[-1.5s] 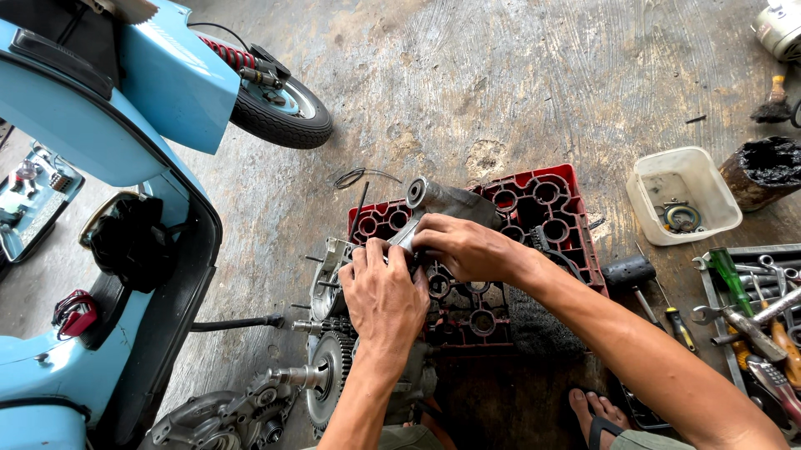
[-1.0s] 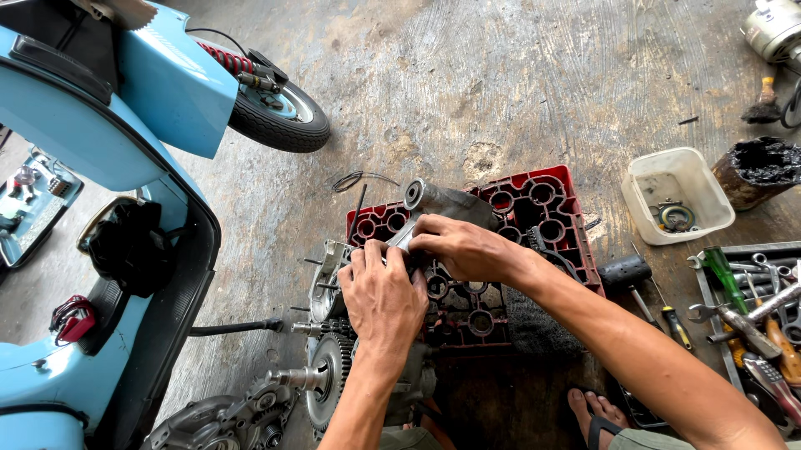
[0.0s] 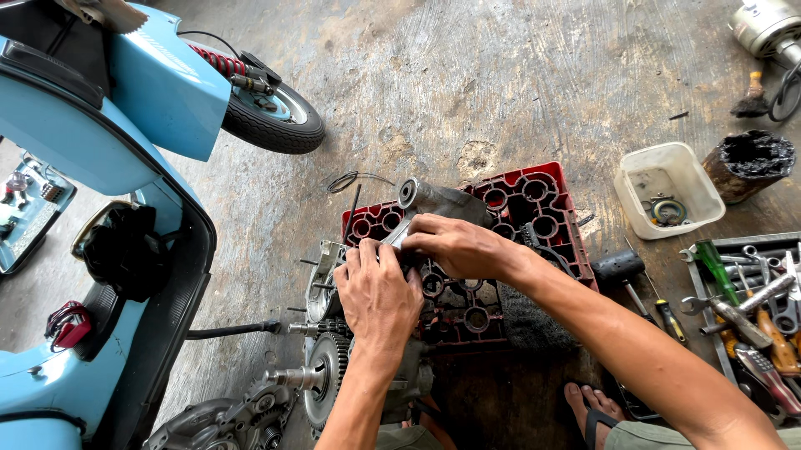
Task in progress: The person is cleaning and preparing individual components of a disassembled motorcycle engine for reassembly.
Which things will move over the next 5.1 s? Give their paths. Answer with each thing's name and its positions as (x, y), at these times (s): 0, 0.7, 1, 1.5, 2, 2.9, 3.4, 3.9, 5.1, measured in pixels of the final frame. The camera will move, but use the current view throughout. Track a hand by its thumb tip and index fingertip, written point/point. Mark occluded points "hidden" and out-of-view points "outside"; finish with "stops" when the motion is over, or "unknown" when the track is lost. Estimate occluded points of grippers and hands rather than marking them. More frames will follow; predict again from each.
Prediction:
left hand: (412, 274)/(393, 261) (373, 229)/(466, 173) (470, 286)/(476, 269) (504, 284)/(510, 294) (586, 298)/(582, 273) outside (757, 365)/outside (753, 387)/outside (772, 329)/outside
right hand: (417, 246)/(403, 250) (444, 358)/(384, 261) (587, 227)/(579, 211) (694, 231)/(667, 166) outside/(784, 221) outside outside outside outside

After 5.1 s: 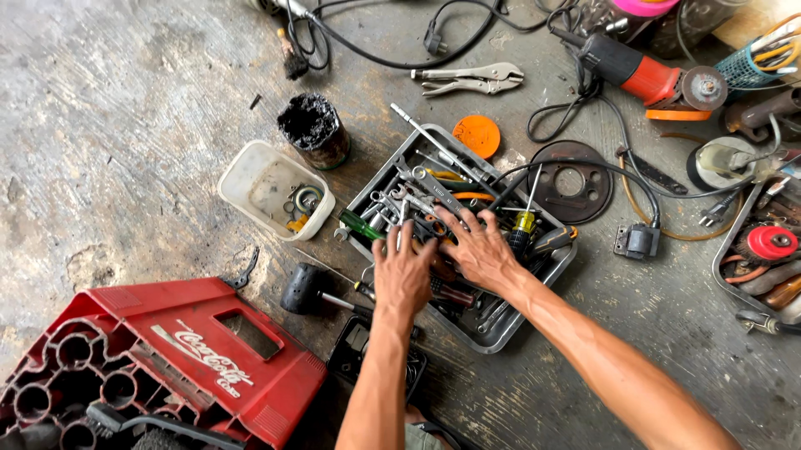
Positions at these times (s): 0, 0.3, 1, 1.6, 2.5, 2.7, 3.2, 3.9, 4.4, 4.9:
small silver wrench: hidden hidden hidden hidden hidden hidden hidden (396, 195) hidden outside
left hand: (408, 271)/(431, 246) (410, 270)/(429, 245) (412, 271)/(420, 254) (409, 269)/(417, 255) (409, 259)/(415, 256) (410, 261)/(416, 254) (409, 257)/(413, 250) (333, 229)/(339, 241) outside outside
right hand: (456, 253)/(452, 248) (454, 255)/(449, 246) (439, 248)/(445, 238) (441, 234)/(442, 242) (434, 241)/(434, 231) (434, 233)/(438, 236) (438, 237)/(437, 242) (421, 210)/(425, 218) unknown

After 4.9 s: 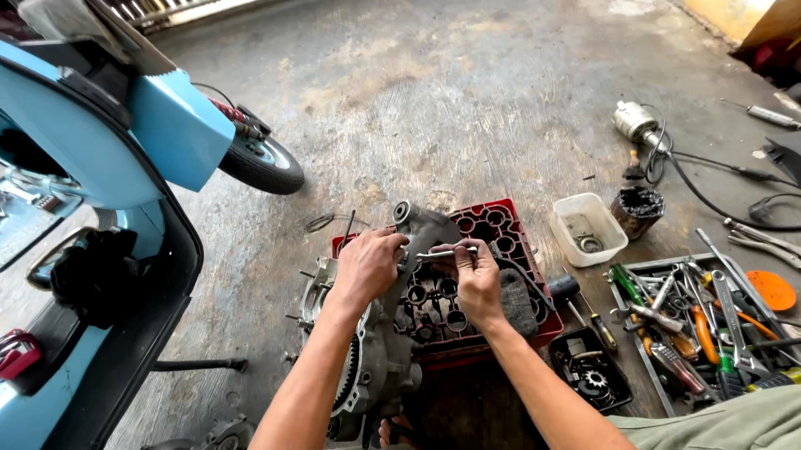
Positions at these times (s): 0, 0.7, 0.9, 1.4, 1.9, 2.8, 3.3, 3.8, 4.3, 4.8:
small silver wrench: (446, 254) (429, 263) (430, 262) (418, 234) (431, 264) (437, 246) (427, 265) (402, 247) (434, 259) (425, 256)
left hand: (401, 253)/(404, 248) (399, 259)/(406, 258) (398, 260)/(403, 258) (393, 262)/(402, 256) (397, 260)/(405, 258) (395, 260)/(406, 258) (397, 258)/(406, 257) (389, 263)/(398, 256) (396, 257)/(406, 255) (395, 260)/(404, 257)
right hand: (464, 247)/(457, 249) (433, 265)/(439, 260) (429, 263)/(434, 258) (418, 240)/(417, 231) (437, 264)/(439, 261) (445, 245)/(441, 239) (436, 268)/(434, 264) (393, 248)/(389, 241) (442, 257)/(439, 254) (432, 256)/(428, 252)

